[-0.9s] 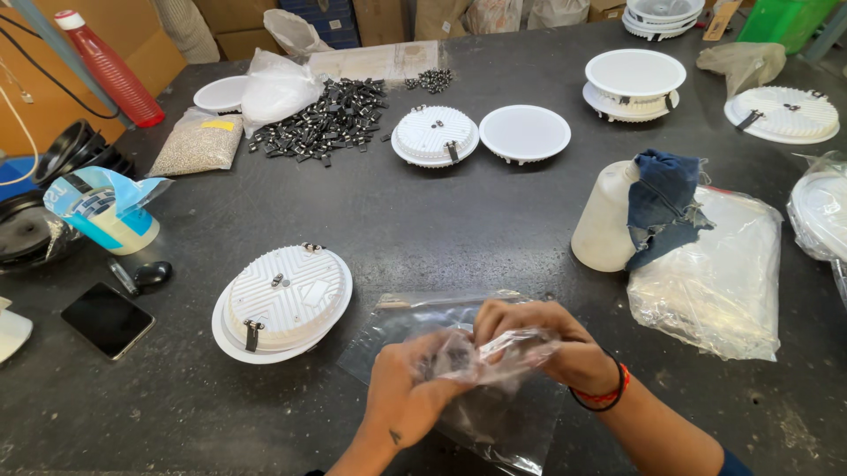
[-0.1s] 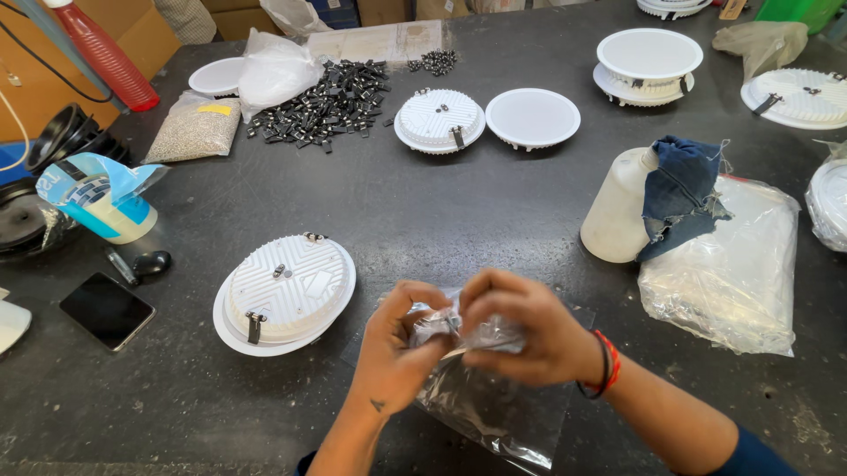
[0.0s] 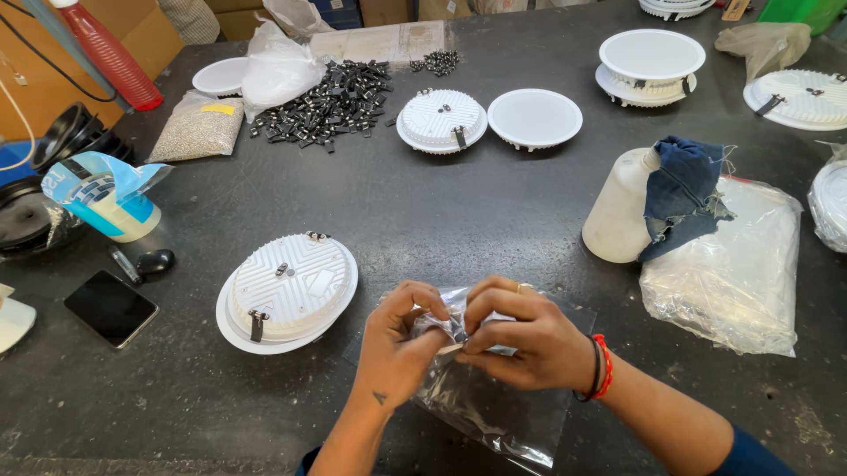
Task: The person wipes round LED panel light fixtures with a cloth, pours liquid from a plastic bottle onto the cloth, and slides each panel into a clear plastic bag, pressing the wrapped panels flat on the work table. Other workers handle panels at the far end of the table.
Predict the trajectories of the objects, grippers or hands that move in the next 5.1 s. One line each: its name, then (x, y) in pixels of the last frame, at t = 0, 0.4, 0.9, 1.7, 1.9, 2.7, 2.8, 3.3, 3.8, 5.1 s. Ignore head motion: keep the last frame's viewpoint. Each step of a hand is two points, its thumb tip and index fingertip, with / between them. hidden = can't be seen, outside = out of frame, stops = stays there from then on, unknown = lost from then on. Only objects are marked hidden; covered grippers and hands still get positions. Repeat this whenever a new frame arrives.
crumpled clear plastic bag: (457, 328) (439, 326) outside hidden hidden hidden hidden hidden hidden hidden
flat clear plastic bag: (487, 399) (487, 399) (478, 329) (458, 341) (457, 332) (432, 367) (430, 365) (431, 373) (428, 365) (447, 365)
round white ribbed LED panel: (287, 284) (287, 284) (287, 284) (287, 284) (287, 284) (287, 284) (287, 284) (287, 284) (287, 284) (424, 258)
left hand: (444, 329)/(445, 314) (455, 354)/(455, 340) (523, 411)/(515, 360) (534, 336)/(521, 306) (532, 323)/(516, 294) (508, 332)/(496, 304) (509, 332)/(497, 304) (496, 336)/(494, 347) (518, 345)/(524, 318) (519, 344)/(521, 319)
right hand: (466, 368)/(476, 349) (480, 377)/(459, 307) outside unknown

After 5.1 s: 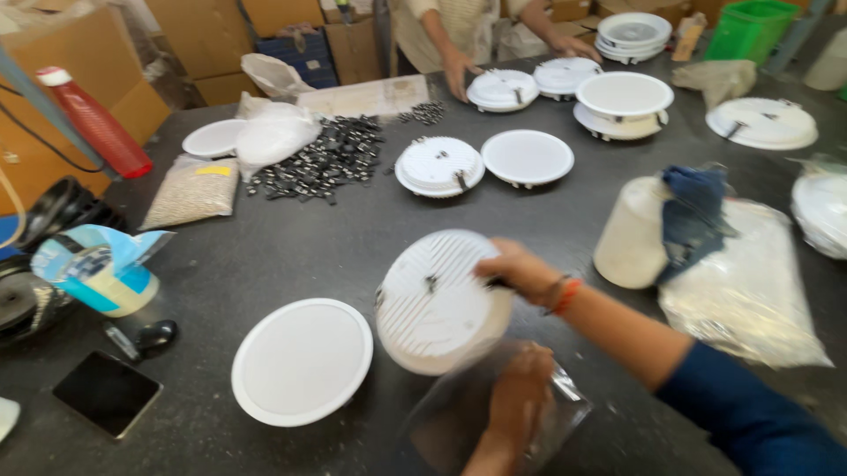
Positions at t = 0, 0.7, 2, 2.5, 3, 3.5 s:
flat clear plastic bag: (479, 413) (471, 423) (538, 337) (526, 365) (505, 358) (502, 392)
round white ribbed LED panel: (443, 301) (672, 311) (591, 399) (509, 337) (493, 336) (486, 354)
left hand: (545, 382)/(543, 355) (558, 350)/(550, 345) (533, 397)/(532, 382) (499, 446)/(480, 429) (465, 442)/(454, 434) outside
right hand: (479, 266)/(473, 258) (738, 339)/(751, 311) (648, 390)/(641, 370) (562, 428)/(557, 393) (510, 396)/(511, 369) outside/(608, 452)

